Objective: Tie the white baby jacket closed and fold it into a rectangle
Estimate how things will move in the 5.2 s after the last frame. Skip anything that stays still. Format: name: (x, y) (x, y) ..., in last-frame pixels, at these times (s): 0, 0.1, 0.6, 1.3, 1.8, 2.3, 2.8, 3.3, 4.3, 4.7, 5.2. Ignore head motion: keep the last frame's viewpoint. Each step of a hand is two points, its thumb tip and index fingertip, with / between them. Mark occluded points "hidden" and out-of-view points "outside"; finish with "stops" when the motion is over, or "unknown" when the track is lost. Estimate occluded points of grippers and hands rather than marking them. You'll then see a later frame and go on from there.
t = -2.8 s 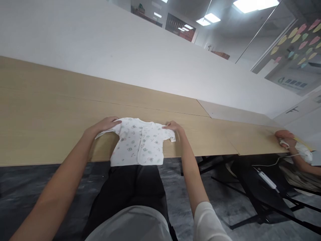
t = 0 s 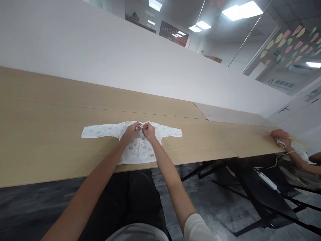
left hand: (139, 128)/(141, 126) (140, 128)/(142, 126) (140, 128)/(142, 128) (139, 131)/(140, 132) (140, 136)/(140, 138) (140, 135)/(141, 136) (141, 134)/(141, 135) (142, 134)/(144, 135) (139, 139)/(138, 141) (138, 139)/(136, 141) (140, 137)/(139, 138)
right hand: (144, 129)/(143, 128) (144, 129)/(143, 128) (144, 129)/(143, 128) (143, 130)/(142, 130) (142, 136)/(142, 137) (144, 135)/(142, 137) (144, 134)/(143, 134) (144, 134)/(143, 132) (141, 140)/(142, 141) (142, 141)/(142, 142) (142, 138)/(143, 138)

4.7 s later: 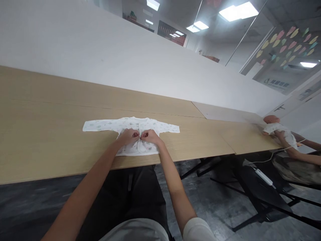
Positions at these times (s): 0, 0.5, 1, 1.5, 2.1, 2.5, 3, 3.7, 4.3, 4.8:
left hand: (138, 137)/(135, 139) (139, 135)/(139, 136) (141, 135)/(141, 134) (141, 134)/(141, 133) (141, 132)/(141, 131) (138, 133)/(139, 131) (138, 129)/(139, 128) (139, 126)/(141, 123) (138, 124)/(141, 124) (139, 123)/(141, 123)
right hand: (141, 139)/(142, 139) (141, 136)/(143, 135) (141, 135)/(143, 135) (142, 135)/(141, 132) (141, 133)/(140, 131) (142, 136)/(141, 134) (145, 125)/(144, 125) (142, 124)/(139, 124) stops

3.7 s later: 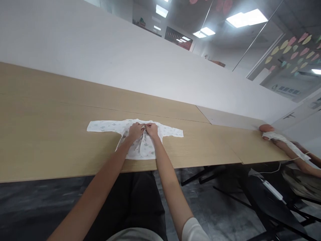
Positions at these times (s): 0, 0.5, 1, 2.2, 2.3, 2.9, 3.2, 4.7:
left hand: (143, 128)/(145, 125) (142, 127)/(145, 126) (143, 125)/(145, 125) (142, 125)/(144, 123) (141, 125)/(144, 123) (140, 128)/(141, 128) (138, 130)/(140, 132) (141, 132)/(144, 132)
right hand: (146, 126)/(143, 126) (147, 127)/(144, 124) (148, 126)/(144, 124) (146, 127)/(145, 124) (145, 127)/(144, 124) (147, 128)/(143, 127) (140, 131)/(143, 134) (146, 132)/(144, 129)

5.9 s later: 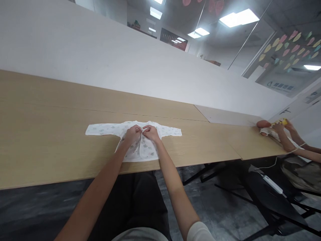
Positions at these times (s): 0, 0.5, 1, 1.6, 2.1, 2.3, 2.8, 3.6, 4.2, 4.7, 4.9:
left hand: (140, 131)/(140, 131) (140, 131)/(140, 127) (138, 134)/(141, 132) (138, 138)/(139, 140) (141, 141)/(143, 141) (142, 143)/(143, 142) (142, 141)/(142, 141) (142, 141)/(141, 140) (144, 141)/(141, 139) (142, 141)/(143, 139) (140, 138)/(141, 137)
right hand: (144, 134)/(142, 130) (145, 133)/(144, 129) (144, 133)/(144, 132) (140, 136)/(144, 140) (141, 141)/(142, 139) (145, 142)/(143, 136) (144, 141)/(142, 137) (142, 142)/(141, 136) (144, 143)/(142, 137) (144, 142)/(143, 138) (144, 141)/(144, 140)

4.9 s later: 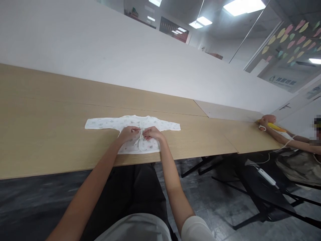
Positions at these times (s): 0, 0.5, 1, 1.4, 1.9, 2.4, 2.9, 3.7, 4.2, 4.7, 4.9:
white patterned baby jacket: (140, 135) (140, 134) (139, 134) (139, 134) (141, 134) (140, 134) (138, 135) (138, 126) (139, 121) (141, 134) (141, 132)
left hand: (139, 132)/(140, 131) (141, 132)/(139, 135) (140, 132)/(142, 130) (140, 132)/(143, 131) (139, 134)/(142, 129) (136, 143)/(138, 137) (127, 122)/(127, 120) (115, 107)/(113, 107) (105, 118)/(104, 119) (90, 140)/(99, 133) (88, 140)/(94, 132)
right hand: (143, 135)/(143, 134) (141, 136)/(143, 137) (140, 138)/(143, 138) (140, 141)/(142, 137) (140, 151)/(139, 147) (141, 151)/(141, 154) (156, 122)/(155, 124) (165, 113)/(166, 114) (164, 124)/(167, 124) (179, 140)/(177, 138) (184, 141)/(183, 139)

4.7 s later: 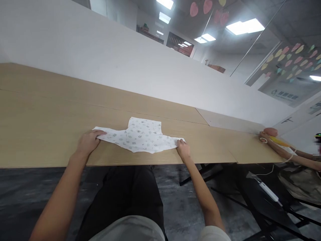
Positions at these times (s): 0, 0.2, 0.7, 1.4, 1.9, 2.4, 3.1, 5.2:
left hand: (97, 138)/(105, 133) (95, 138)/(100, 131) (103, 135)/(104, 129) (104, 136)/(104, 132) (104, 136)/(104, 132) (105, 136)/(104, 132) (104, 136)/(104, 133) (92, 131)/(87, 124)
right hand: (180, 145)/(177, 143) (184, 147)/(183, 145) (184, 143)/(184, 143) (185, 143)/(185, 143) (147, 130)/(150, 130) (141, 134)/(143, 133) (139, 138)/(138, 139) (139, 126)/(139, 124)

